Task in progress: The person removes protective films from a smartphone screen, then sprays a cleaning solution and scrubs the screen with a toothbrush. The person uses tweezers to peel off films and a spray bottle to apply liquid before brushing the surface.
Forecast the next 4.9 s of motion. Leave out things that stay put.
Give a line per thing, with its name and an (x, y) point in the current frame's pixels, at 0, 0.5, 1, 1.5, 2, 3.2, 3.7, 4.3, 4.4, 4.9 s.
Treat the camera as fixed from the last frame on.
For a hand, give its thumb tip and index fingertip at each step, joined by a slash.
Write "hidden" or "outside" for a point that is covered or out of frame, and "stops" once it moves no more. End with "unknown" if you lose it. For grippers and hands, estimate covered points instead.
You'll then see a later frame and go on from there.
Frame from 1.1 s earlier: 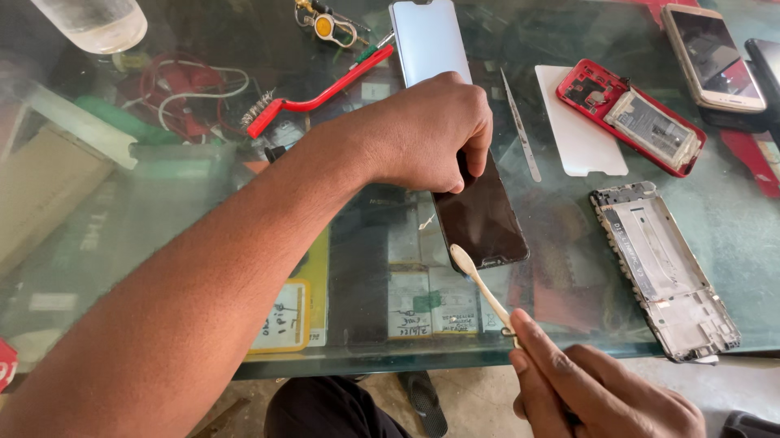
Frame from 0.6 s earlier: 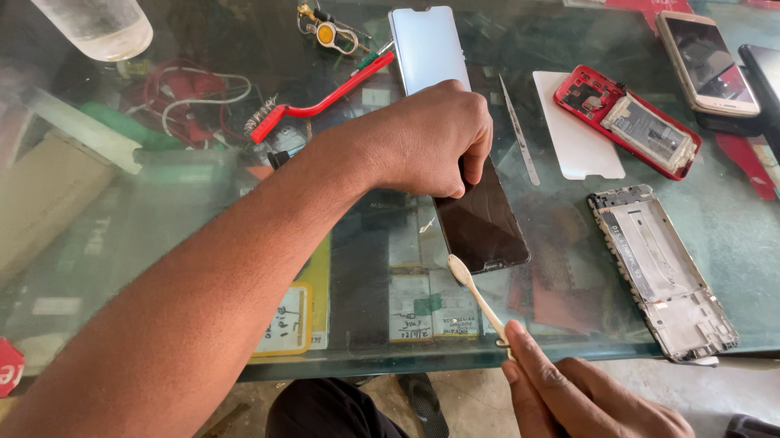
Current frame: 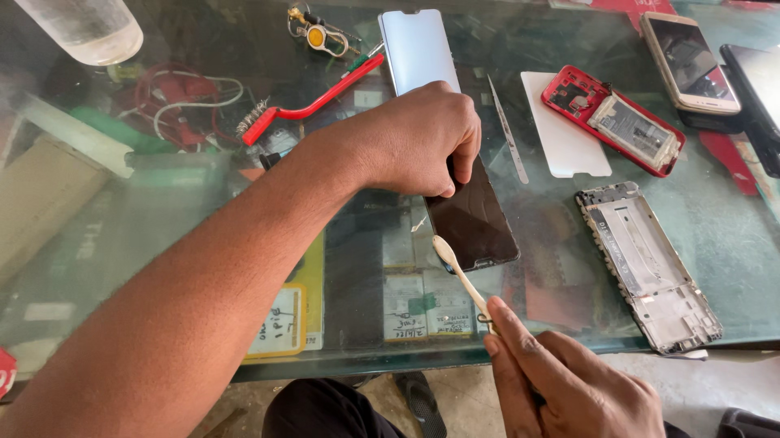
white toothbrush with blue-tipped handle: (489, 318) (521, 343) (542, 326) (519, 354) (551, 346) (563, 340) (567, 331) (483, 306) (474, 286) (498, 362)
right hand: (504, 359)/(505, 313) (543, 363)/(546, 322) (535, 377)/(542, 347) (553, 367)/(561, 326) (564, 384)/(566, 350) (578, 364)/(580, 329) (575, 360)/(581, 322) (483, 337)/(483, 295) (484, 326)/(484, 282) (530, 362)/(532, 337)

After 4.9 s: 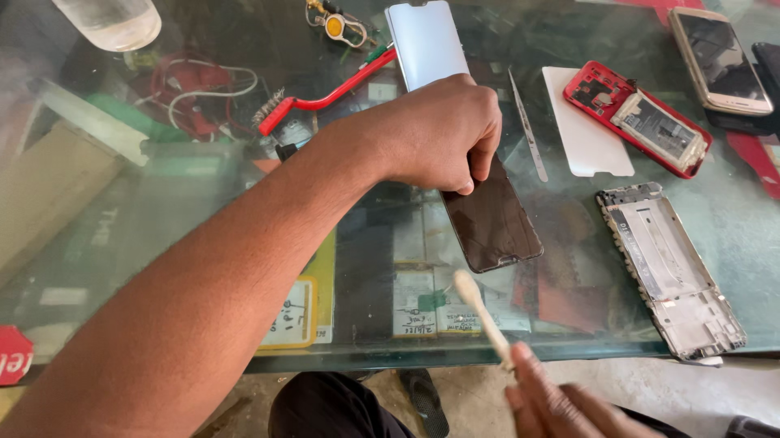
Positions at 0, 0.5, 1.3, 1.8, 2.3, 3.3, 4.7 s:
white toothbrush with blue-tipped handle: (508, 363) (490, 350) (368, 268) (350, 254) stops
metal tweezers: (528, 128) (528, 128) (528, 128) (528, 128) (551, 167) (655, 333) (550, 257)
right hand: (540, 363)/(542, 338) (515, 351)/(519, 335) (389, 337)/(382, 291) (549, 233)/(545, 198) (566, 276)/(565, 234) (615, 345)/(662, 319) (546, 262)/(550, 244)

